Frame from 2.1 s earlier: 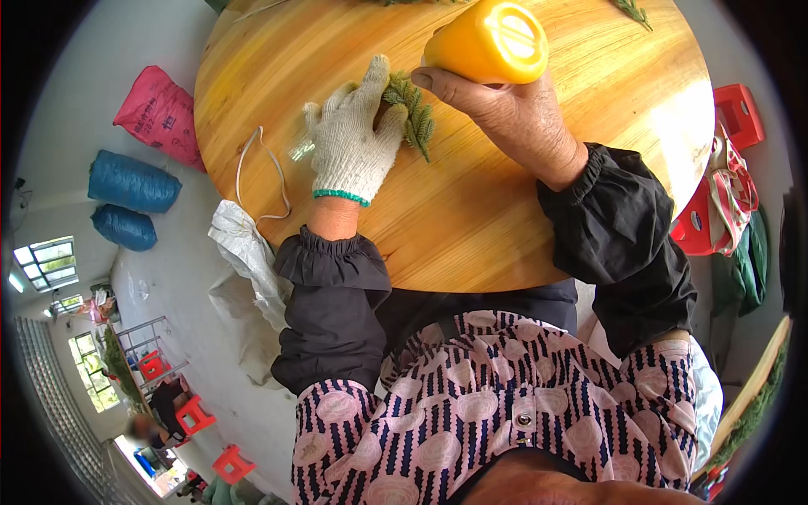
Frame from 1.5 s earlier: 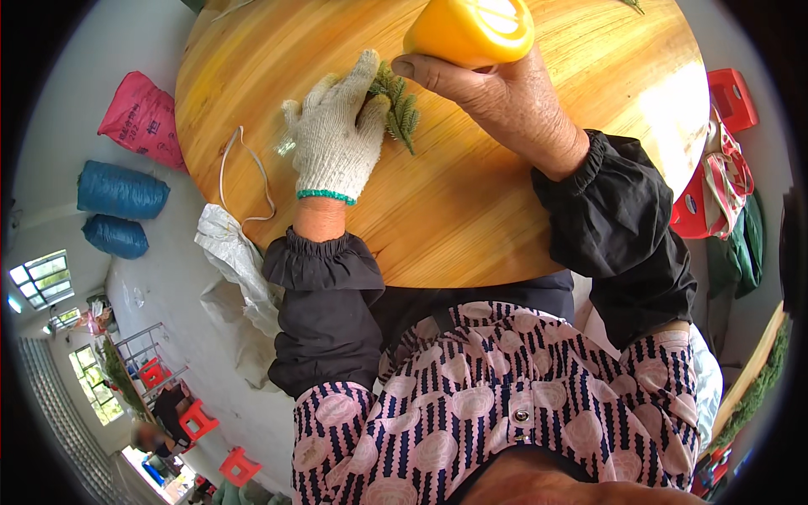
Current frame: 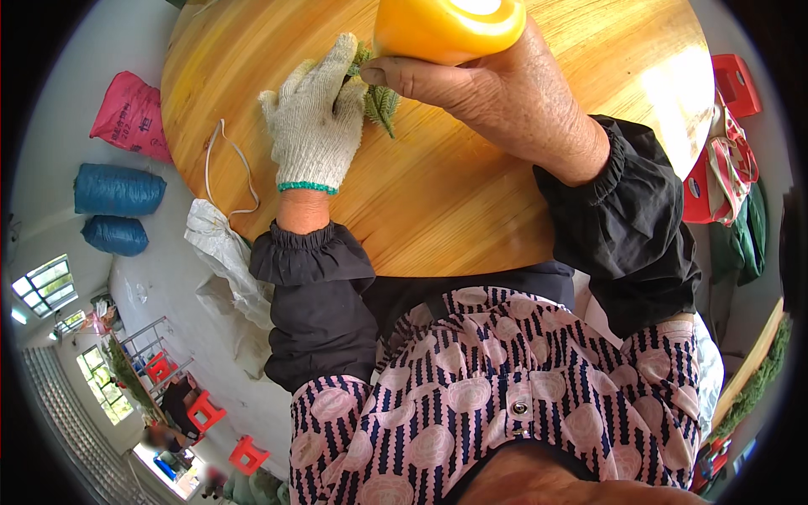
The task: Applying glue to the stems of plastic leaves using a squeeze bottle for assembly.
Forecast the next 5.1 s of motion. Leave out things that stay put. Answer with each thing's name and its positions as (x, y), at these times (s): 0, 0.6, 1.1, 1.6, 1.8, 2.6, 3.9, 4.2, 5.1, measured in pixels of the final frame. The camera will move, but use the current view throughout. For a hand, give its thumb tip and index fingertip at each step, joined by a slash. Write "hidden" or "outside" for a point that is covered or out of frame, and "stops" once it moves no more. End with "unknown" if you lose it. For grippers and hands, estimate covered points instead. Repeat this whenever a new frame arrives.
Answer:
yellow squeeze glue bottle: (444, 25) (451, 39) (454, 54) (469, 57) (459, 29) hidden outside outside outside
green plastic fir sprig: hidden hidden hidden hidden hidden outside (403, 74) (427, 78) (434, 72)
left hand: (353, 90)/(347, 47) (349, 90)/(347, 48) (347, 90)/(345, 52) (350, 88)/(344, 51) (353, 81)/(345, 44) outside (388, 79)/(378, 30) (406, 67)/(397, 10) (425, 75)/outside
right hand: (381, 76)/(386, 0) (388, 92)/outside (409, 119)/(363, 14) (415, 134)/(369, 15) outside unknown

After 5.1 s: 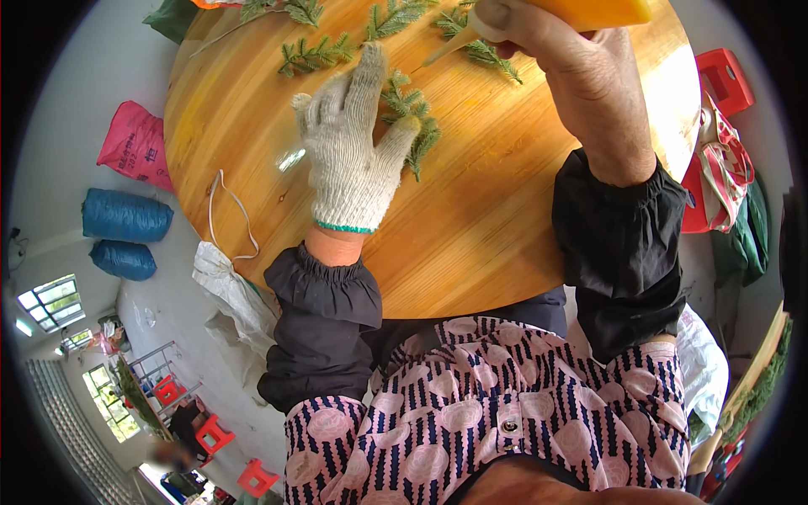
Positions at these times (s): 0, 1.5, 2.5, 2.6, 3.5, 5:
yellow squeeze glue bottle: (574, 11) (505, 29) (528, 41) (525, 41) (486, 45) (502, 69)
green plastic fir sprig: (412, 121) (400, 121) (392, 126) (396, 126) (405, 129) (405, 129)
left hand: (405, 123)/(371, 50) (378, 122)/(370, 73) (377, 134)/(381, 109) (379, 135)/(381, 102) (403, 131)/(370, 79) (396, 134)/(371, 83)
right hand: (494, 9)/outside (445, 48)/outside (466, 42)/outside (458, 40)/outside (426, 92)/(424, 15) (415, 122)/(431, 40)

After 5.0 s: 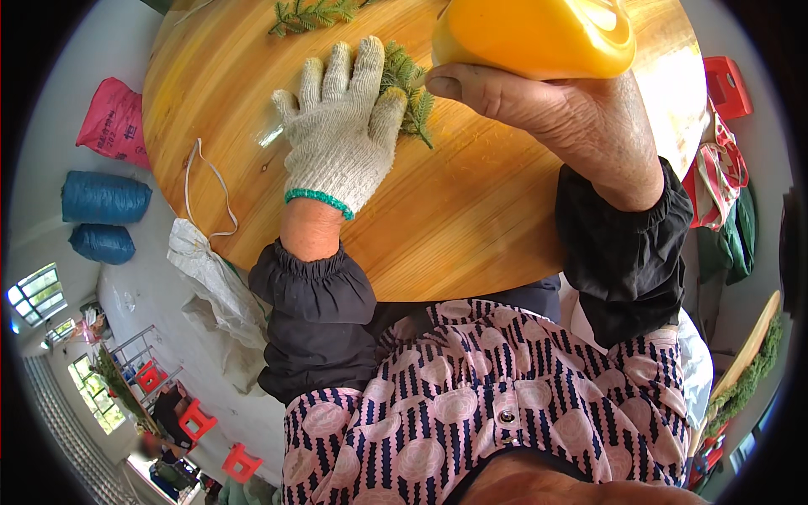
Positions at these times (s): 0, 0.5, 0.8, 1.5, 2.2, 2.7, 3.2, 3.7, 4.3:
yellow squeeze glue bottle: (530, 35) (538, 51) (550, 59) (587, 53) (586, 64) (692, 17) (685, 26) (680, 36) (586, 9)
green plastic fir sprig: (408, 92) (408, 92) (408, 92) (408, 92) (408, 92) (412, 90) (550, 69) stops
green plastic fir sprig: outside outside outside outside outside outside outside (362, 13) (365, 102)
left hand: (392, 101)/(370, 47) (390, 98)/(368, 46) (396, 97)/(373, 44) (399, 94)/(377, 36) (402, 99)/(368, 42) (413, 128)/(385, 56) outside (367, 42)/(335, 1) (349, 109)/(345, 43)
right hand: (431, 80)/outside (477, 121)/(465, 14) (481, 97)/outside (508, 137)/(495, 62) (533, 163)/(520, 76) unknown

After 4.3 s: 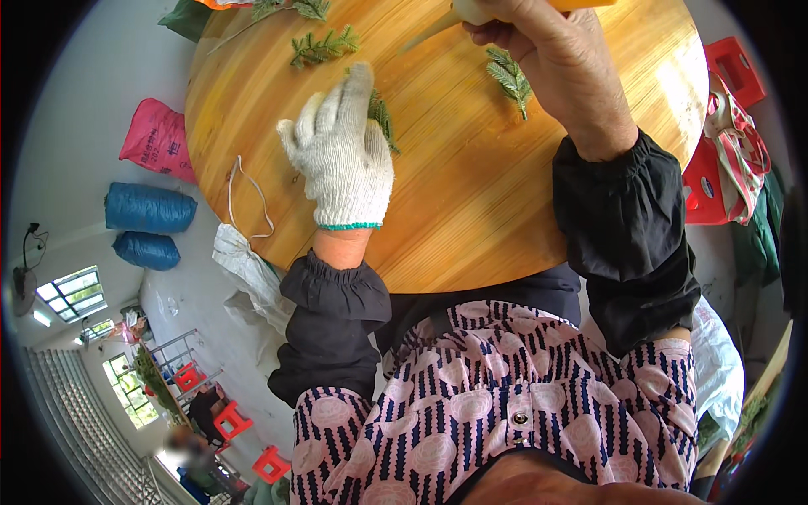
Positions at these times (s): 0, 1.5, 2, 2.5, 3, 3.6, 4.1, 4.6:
yellow squeeze glue bottle: (537, 5) (437, 26) (423, 35) (421, 38) (432, 46) (441, 46) (457, 52) (454, 73)
right hand: outside (391, 74)/(390, 29) (374, 79)/(371, 34) (372, 69)/(369, 16) (382, 83)/(370, 41) (390, 87)/(383, 19) (396, 86)/(390, 11) (402, 134)/(387, 62)

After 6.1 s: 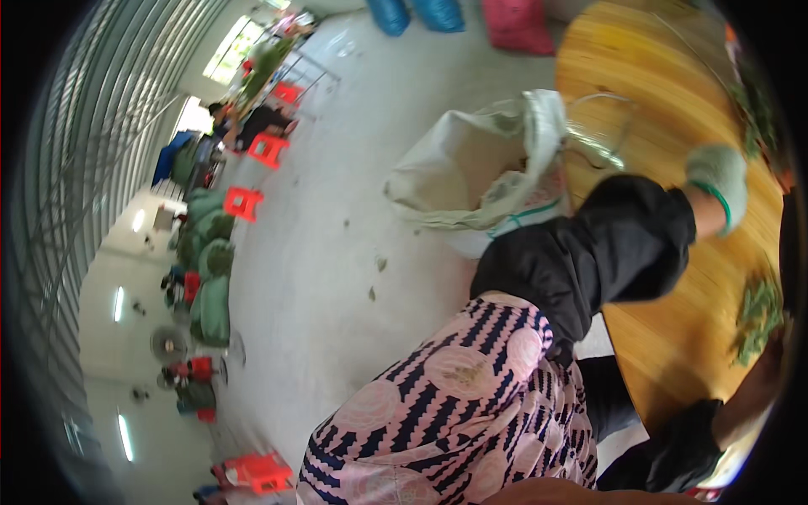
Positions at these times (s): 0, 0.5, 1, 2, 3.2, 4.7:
yellow squeeze glue bottle: hidden hidden hidden (775, 324) (767, 304) (762, 316)
green plastic fir sprig: hidden (726, 225) (729, 240) (713, 239) (718, 246) (712, 253)
left hand: (735, 190)/(733, 186) (704, 231)/(707, 196) (711, 233)/(708, 231) (699, 232)/(729, 193) (709, 242)/(736, 205) (695, 242)/(731, 225)

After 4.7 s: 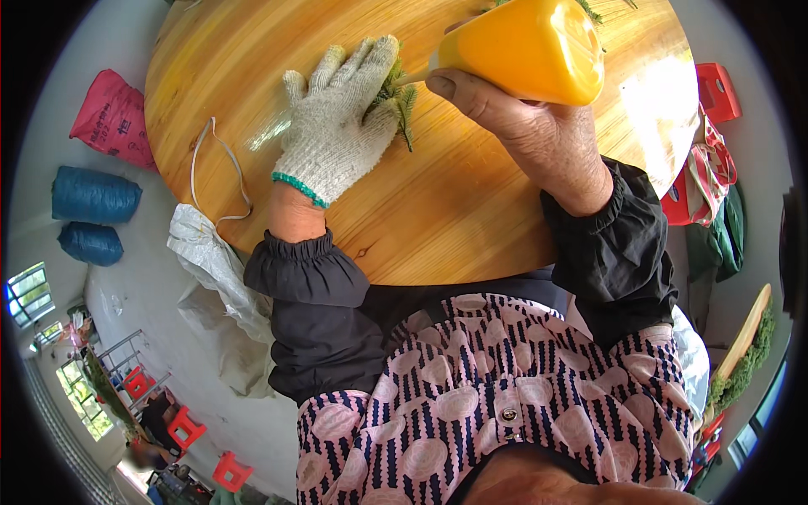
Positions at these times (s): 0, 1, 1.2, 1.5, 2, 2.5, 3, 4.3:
yellow squeeze glue bottle: (520, 50) (547, 77) (583, 65) (553, 74) (557, 71) (558, 74) (603, 58) (526, 155)
left hand: (384, 106)/(388, 45) (375, 100)/(389, 53) (378, 97)/(386, 47) (377, 91)/(378, 44) (398, 107)/(427, 84) (394, 102)/(424, 81) (398, 106)/(422, 83) (390, 116)/(407, 84)
right hand: (445, 104)/(437, 87) (463, 143)/(459, 25) (503, 104)/(512, 18) (473, 107)/(494, 29) (476, 131)/(490, 35) (485, 130)/(502, 30) (561, 81)/(535, 23) (447, 194)/(452, 120)

